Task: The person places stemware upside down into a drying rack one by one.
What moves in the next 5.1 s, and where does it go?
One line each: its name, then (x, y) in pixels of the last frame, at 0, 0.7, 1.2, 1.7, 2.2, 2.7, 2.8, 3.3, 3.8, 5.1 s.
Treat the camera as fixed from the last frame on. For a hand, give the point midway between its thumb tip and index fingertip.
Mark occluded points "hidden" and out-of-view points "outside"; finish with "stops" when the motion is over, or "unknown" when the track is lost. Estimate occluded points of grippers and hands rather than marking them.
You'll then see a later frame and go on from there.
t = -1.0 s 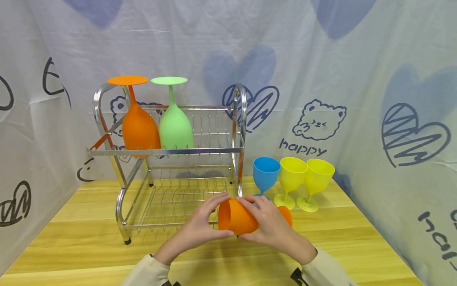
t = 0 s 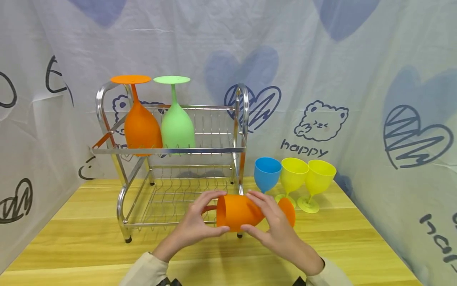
orange plastic goblet: (246, 212) (239, 196) (248, 200) (255, 197) (267, 191) (275, 184) (276, 182) (280, 170) (276, 147) (222, 109)
left hand: (227, 207) (211, 193) (218, 197) (206, 190) (146, 157) (108, 133) (109, 133) (117, 132) stops
right hand: (240, 208) (252, 197) (246, 196) (254, 193) (266, 186) (275, 178) (276, 176) (279, 165) (275, 140) (220, 107)

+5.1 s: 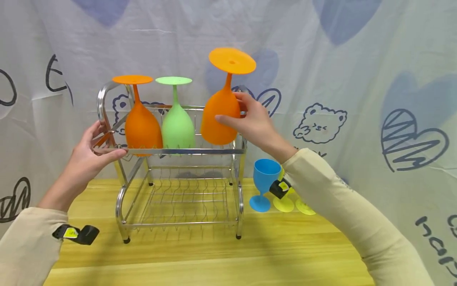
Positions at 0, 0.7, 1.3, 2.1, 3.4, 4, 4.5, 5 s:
orange plastic goblet: (223, 110) (212, 118) (212, 123) stops
yellow plastic goblet: (308, 205) (308, 205) (308, 205) (308, 205) (308, 205) (308, 205) (308, 205) (315, 182)
left hand: (117, 135) (117, 135) (117, 135) (117, 135) (116, 165) (154, 184) (169, 192) (173, 196)
right hand: (221, 108) (212, 115) (210, 120) (208, 127) (297, 128) (314, 151) (322, 165) (320, 175)

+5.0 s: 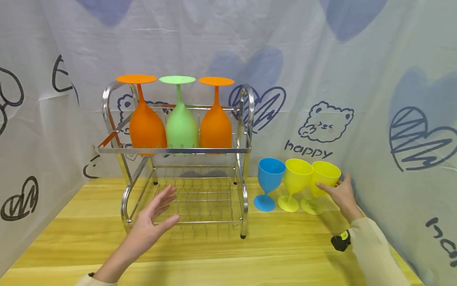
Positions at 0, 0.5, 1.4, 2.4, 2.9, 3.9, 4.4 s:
yellow plastic goblet: (322, 183) (326, 183) (304, 187) (261, 205) (248, 215) (243, 209) (234, 195)
left hand: (177, 196) (181, 195) (189, 192) (213, 195) (226, 204) (225, 201) (208, 190)
right hand: (326, 175) (327, 175) (305, 178) (253, 200) (239, 211) (235, 207) (251, 205)

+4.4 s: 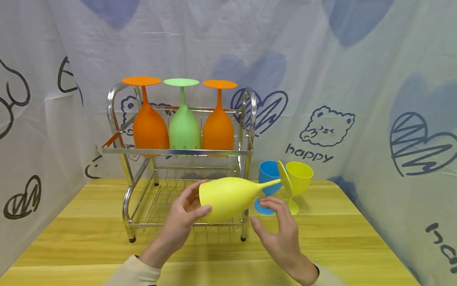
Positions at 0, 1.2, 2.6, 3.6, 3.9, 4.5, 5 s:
yellow plastic goblet: (236, 196) (247, 204) (248, 211) (218, 208) (201, 206) (178, 200) (156, 200)
left hand: (210, 192) (217, 196) (123, 189) (130, 193) stops
right hand: (252, 207) (247, 197) (244, 202) (213, 200) (198, 198) (178, 197) (158, 198)

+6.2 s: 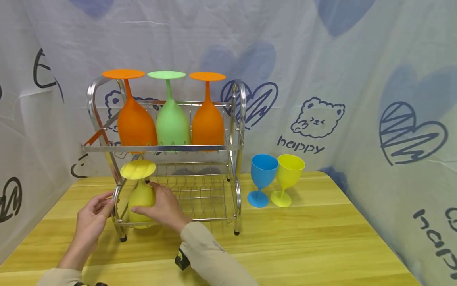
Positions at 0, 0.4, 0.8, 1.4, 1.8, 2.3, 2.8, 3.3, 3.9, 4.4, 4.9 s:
yellow plastic goblet: (288, 176) (288, 176) (288, 176) (288, 176) (288, 176) (288, 176) (288, 176) (287, 175) (292, 175) (287, 178) (267, 188)
right hand: (142, 194) (149, 191) (162, 203) (221, 188) (267, 165) (291, 161) (294, 169) (287, 171) (290, 172) (285, 175) (266, 186)

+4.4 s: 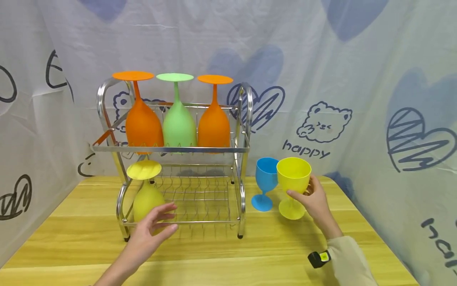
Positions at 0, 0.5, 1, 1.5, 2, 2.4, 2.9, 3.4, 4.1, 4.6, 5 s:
yellow plastic goblet: (293, 182) (273, 191) (258, 203) (247, 213) (240, 222) (241, 221) (240, 204) (238, 199) (240, 198) (240, 200) (237, 202)
left hand: (179, 209) (187, 206) (207, 206) (221, 208) (226, 215) (226, 214) (216, 201) (210, 197) (211, 196) (192, 193) (137, 180)
right hand: (290, 179) (270, 189) (254, 201) (243, 210) (235, 219) (236, 218) (250, 214) (248, 198) (242, 193) (242, 193) (238, 194)

